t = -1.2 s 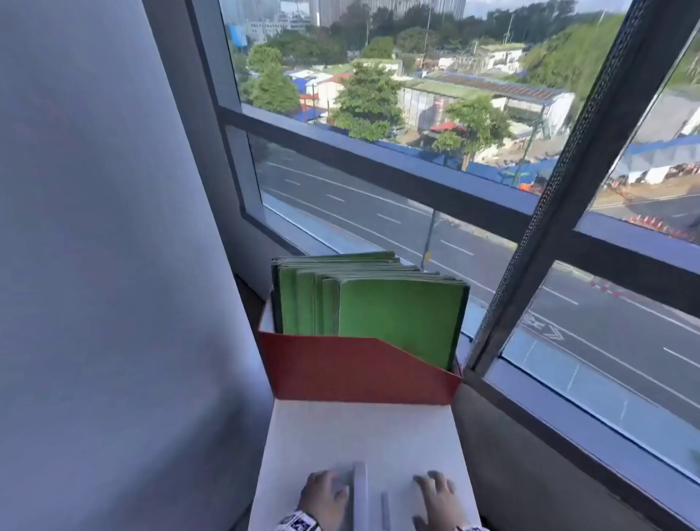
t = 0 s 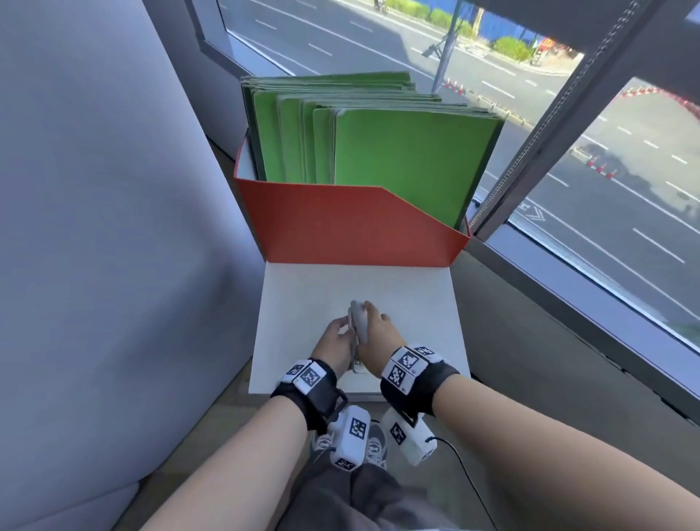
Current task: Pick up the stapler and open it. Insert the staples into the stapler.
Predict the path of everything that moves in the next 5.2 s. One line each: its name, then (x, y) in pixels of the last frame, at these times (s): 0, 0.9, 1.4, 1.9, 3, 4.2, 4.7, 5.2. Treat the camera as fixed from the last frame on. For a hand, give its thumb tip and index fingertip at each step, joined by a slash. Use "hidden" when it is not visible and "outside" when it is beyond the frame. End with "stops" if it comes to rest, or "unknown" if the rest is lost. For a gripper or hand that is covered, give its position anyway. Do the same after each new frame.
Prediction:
light gray stapler: (358, 330) (351, 338) (356, 327) (359, 331) (342, 325) (347, 318) (351, 316) (365, 317)
strip of silver staples: (381, 356) (381, 356) (381, 356) (381, 356) (383, 349) (353, 332) hidden hidden
left hand: (353, 329)/(356, 320) (342, 334)/(359, 322) (344, 340)/(359, 326) (346, 349)/(361, 336) (345, 322)/(346, 303) (349, 305)/(347, 291) (352, 303)/(351, 289) (365, 308)/(368, 293)
right hand: (361, 342)/(369, 306) (372, 329)/(368, 329) (374, 279)/(378, 284) (363, 262)/(375, 278) (380, 353)/(381, 343) (354, 339)/(358, 328) (356, 349)/(354, 336) (374, 261)/(376, 259)

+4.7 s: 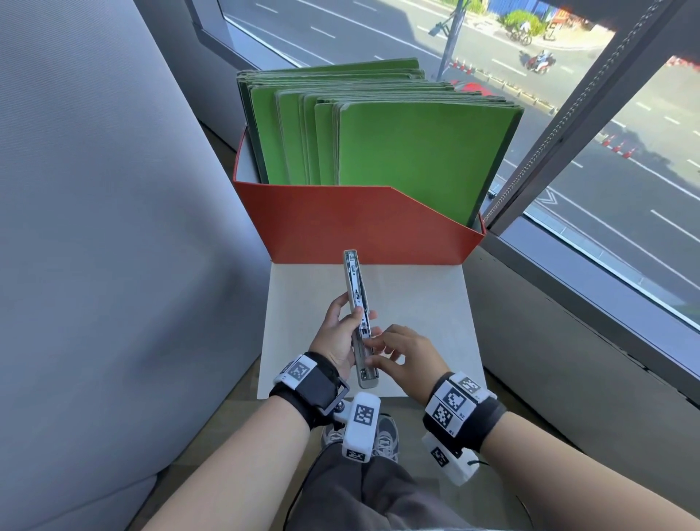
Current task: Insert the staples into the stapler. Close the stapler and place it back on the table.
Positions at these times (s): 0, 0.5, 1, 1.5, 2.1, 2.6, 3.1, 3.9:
light gray stapler: (360, 320) (374, 322) (373, 319) (367, 323) (368, 323) (372, 332) (388, 309) (424, 291)
left hand: (360, 307)/(359, 293) (375, 314)/(377, 297) (363, 330)/(388, 327) (359, 305)/(377, 313) (376, 303)/(379, 306) (381, 321)/(385, 319) (395, 303)/(385, 301) (430, 296)/(416, 288)
right hand: (366, 357)/(363, 343) (383, 264)/(385, 261) (373, 247)/(372, 255) (367, 290)/(362, 277) (380, 337)/(382, 321) (373, 355)/(373, 343) (386, 329)/(388, 315) (427, 305)/(421, 296)

